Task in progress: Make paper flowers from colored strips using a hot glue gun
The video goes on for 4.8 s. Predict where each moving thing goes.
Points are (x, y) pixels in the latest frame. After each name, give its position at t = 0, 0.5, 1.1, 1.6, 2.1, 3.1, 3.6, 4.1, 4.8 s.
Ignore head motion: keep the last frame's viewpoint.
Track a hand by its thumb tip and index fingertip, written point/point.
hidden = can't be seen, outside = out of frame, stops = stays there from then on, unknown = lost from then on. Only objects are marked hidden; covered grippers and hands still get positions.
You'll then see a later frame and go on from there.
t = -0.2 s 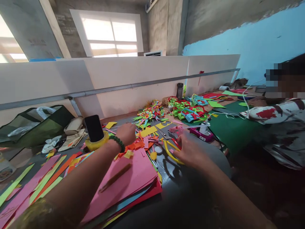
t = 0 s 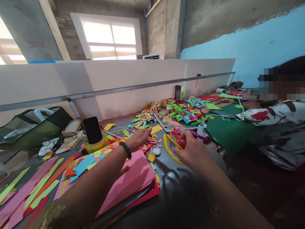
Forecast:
scissors with red and yellow handles: (169, 139) (154, 143) (152, 149) (151, 157) (150, 168) (139, 168) (125, 152) (144, 140) hidden
left hand: (154, 131)/(155, 140) (152, 135)/(146, 146) (147, 143)/(144, 154) (146, 147)/(142, 160) (148, 156)/(142, 168) (134, 151)/(127, 166) (118, 141)/(117, 147) (135, 131)/(135, 136) unknown
right hand: (176, 147)/(180, 141) (172, 123)/(172, 123) (151, 142)/(152, 143) (152, 137)/(160, 150) (146, 146)/(148, 150) (194, 120)/(190, 123) (196, 150)/(196, 164) (145, 155)/(143, 154) (170, 153)/(172, 159)

